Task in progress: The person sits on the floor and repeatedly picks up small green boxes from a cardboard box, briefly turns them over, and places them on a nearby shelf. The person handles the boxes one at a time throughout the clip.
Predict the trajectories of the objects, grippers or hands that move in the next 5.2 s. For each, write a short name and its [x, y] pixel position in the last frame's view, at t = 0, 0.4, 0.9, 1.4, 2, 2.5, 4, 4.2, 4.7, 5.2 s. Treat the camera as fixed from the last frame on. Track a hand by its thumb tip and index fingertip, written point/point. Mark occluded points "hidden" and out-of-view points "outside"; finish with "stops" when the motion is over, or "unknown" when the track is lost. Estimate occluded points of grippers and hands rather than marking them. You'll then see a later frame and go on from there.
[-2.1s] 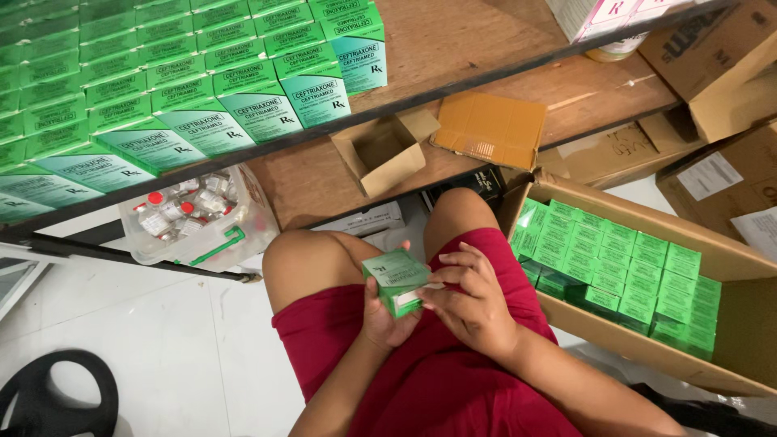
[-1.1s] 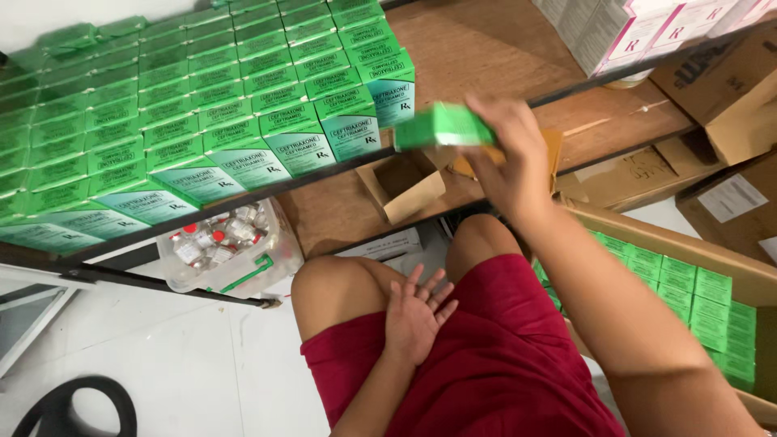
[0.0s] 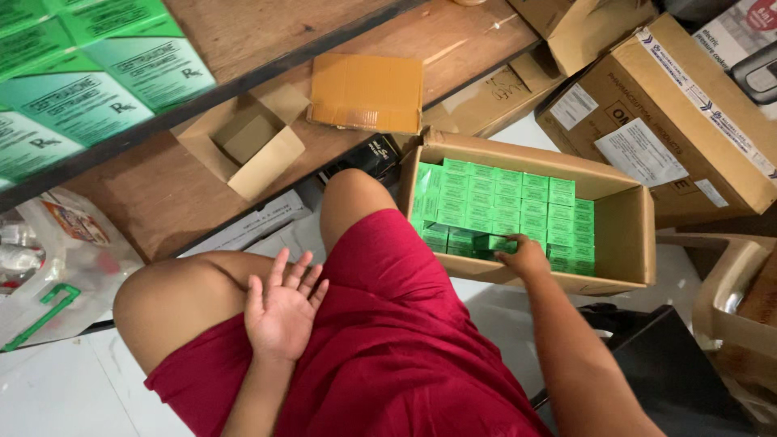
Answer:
green Ceftriaxone box: hidden [509, 232] [320, 262] [276, 290] [266, 297] [275, 297] [232, 24] [224, 25] stops
left hand: [250, 276]/[287, 247] [251, 277]/[287, 247] [261, 296]/[296, 249] [236, 288]/[288, 257] [222, 290]/[282, 260] [230, 288]/[294, 262] [249, 281]/[293, 263] [247, 279]/[292, 263] [246, 278]/[296, 264] [254, 277]/[297, 266]
right hand: [493, 256]/[511, 239] [490, 242]/[514, 230] [347, 286]/[358, 245] [298, 327]/[298, 300] [290, 333]/[288, 320] [291, 314]/[292, 300] [268, 16]/outside [303, 48]/outside [510, 227]/[519, 208] [524, 249]/[556, 240]

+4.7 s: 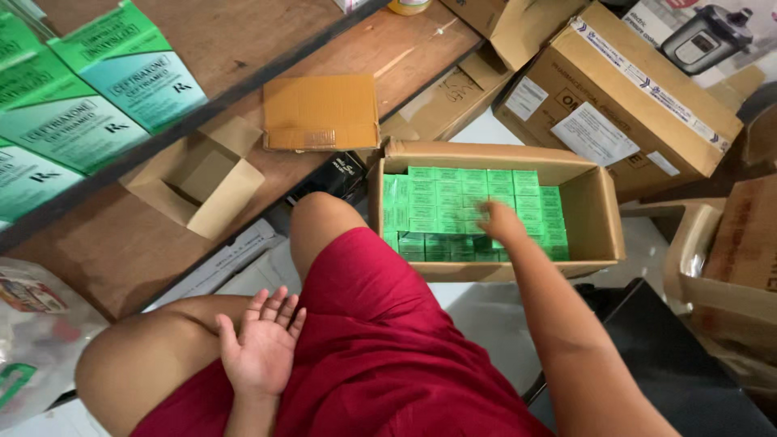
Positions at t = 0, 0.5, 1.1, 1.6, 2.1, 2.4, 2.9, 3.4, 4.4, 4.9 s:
green Ceftriaxone box: [134, 75] [134, 75] [134, 75] [134, 75] [134, 75] [134, 75] [134, 75] [134, 75] outside hidden
green Ceftriaxone box: hidden [509, 233] [252, 340] [233, 354] [213, 374] [216, 368] [201, 364] [173, 137] outside outside
left hand: [216, 316]/[266, 294] [225, 314]/[269, 295] [225, 329]/[253, 283] [233, 320]/[248, 284] [210, 328]/[247, 288] [214, 327]/[249, 289] [209, 329]/[233, 302] [248, 309]/[274, 284] unknown
right hand: [475, 223]/[481, 203] [492, 242]/[521, 228] [295, 354]/[298, 304] [298, 346]/[295, 318] [284, 361]/[279, 350] [287, 334]/[274, 337] [272, 349]/[243, 329] [263, 140]/[218, 95] [142, 1]/outside [130, 4]/outside

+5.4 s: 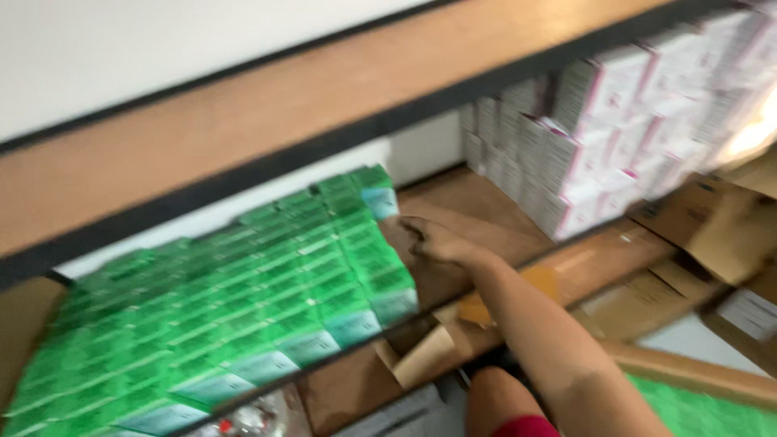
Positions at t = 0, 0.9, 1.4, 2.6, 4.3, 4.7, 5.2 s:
green Ceftriaxone box: hidden [644, 431] [647, 400] outside [377, 199] stops
left hand: [418, 412]/[433, 402] outside outside outside/[415, 433] outside/[434, 433] outside/[444, 435] outside
right hand: [411, 246]/[395, 218] outside/[637, 420] [645, 415]/[654, 393] outside [406, 216]/[403, 176] [655, 318]/[647, 317] outside/[618, 415]

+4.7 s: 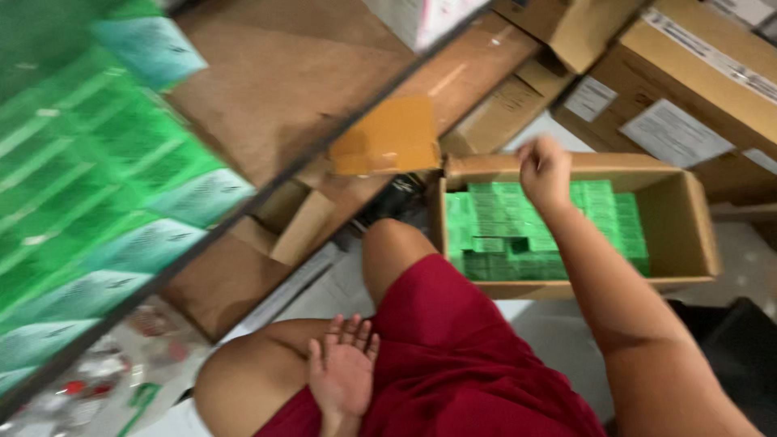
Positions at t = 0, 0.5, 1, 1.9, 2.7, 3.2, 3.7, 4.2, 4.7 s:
green Ceftriaxone box: hidden [488, 254] [387, 310] [321, 387] [290, 102] [152, 50] [167, 47] stops
left hand: [310, 337]/[340, 316] [320, 344]/[343, 320] [323, 356]/[349, 306] [279, 386]/[331, 337] [308, 343]/[349, 317] [301, 334]/[335, 313] [297, 345]/[339, 323] [297, 347]/[337, 328] [303, 337]/[341, 318]
right hand: [531, 152]/[524, 154] [495, 264]/[496, 245] [417, 329]/[422, 310] [351, 417]/[338, 417] [327, 132]/[324, 86] [191, 81]/outside [548, 121]/[554, 124] [545, 265]/[545, 241] [542, 255]/[562, 238]

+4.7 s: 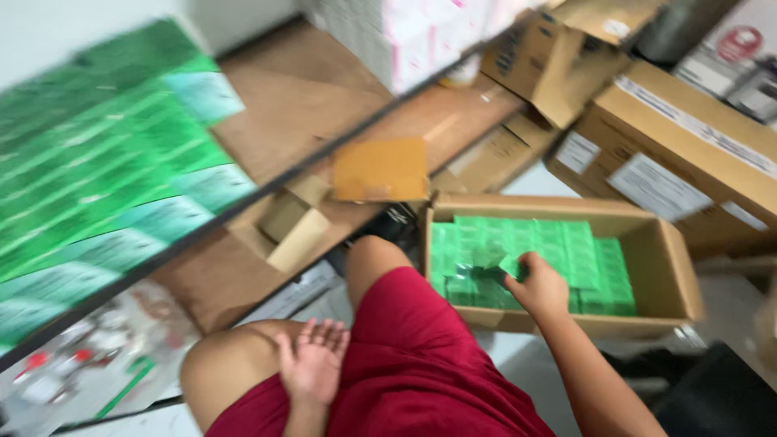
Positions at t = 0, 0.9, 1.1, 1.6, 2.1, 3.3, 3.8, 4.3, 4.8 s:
green Ceftriaxone box: [511, 267] [288, 344] [286, 336] [284, 335] [281, 338] [310, 306] [311, 304] [279, 300] [81, 374]
left hand: [277, 335]/[313, 320] [271, 342]/[288, 323] [276, 334]/[286, 318] [252, 335]/[288, 311] [252, 336]/[290, 311] [282, 328]/[281, 311] [282, 324]/[284, 308] [242, 342]/[214, 305] outside
right hand: [504, 277]/[522, 262] [300, 376]/[283, 352] [308, 355]/[293, 334] [302, 351]/[297, 334] [298, 346]/[297, 334] [332, 299]/[335, 299] [337, 295]/[332, 296] [314, 276]/[315, 275] [150, 304]/[167, 308]

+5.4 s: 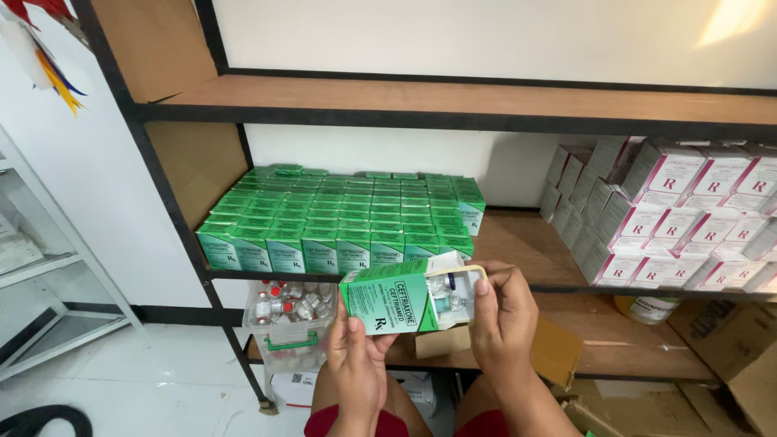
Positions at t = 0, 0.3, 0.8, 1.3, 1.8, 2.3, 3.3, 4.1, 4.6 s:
green Ceftriaxone box: [391, 301] [388, 302] [384, 302] [396, 314] [407, 318] [398, 323] [477, 222] [482, 230] [482, 230]
left hand: [354, 319]/[349, 286] [353, 320]/[349, 289] [353, 324]/[339, 291] [364, 328]/[361, 295] [388, 341]/[374, 306] [387, 347]/[369, 317] unknown
right hand: [482, 280]/[478, 288] [479, 283]/[477, 291] [436, 319]/[438, 297] [428, 334]/[421, 295] [460, 319]/[461, 285] [424, 335]/[421, 303] [486, 233]/[482, 209] [694, 396]/[707, 384] outside

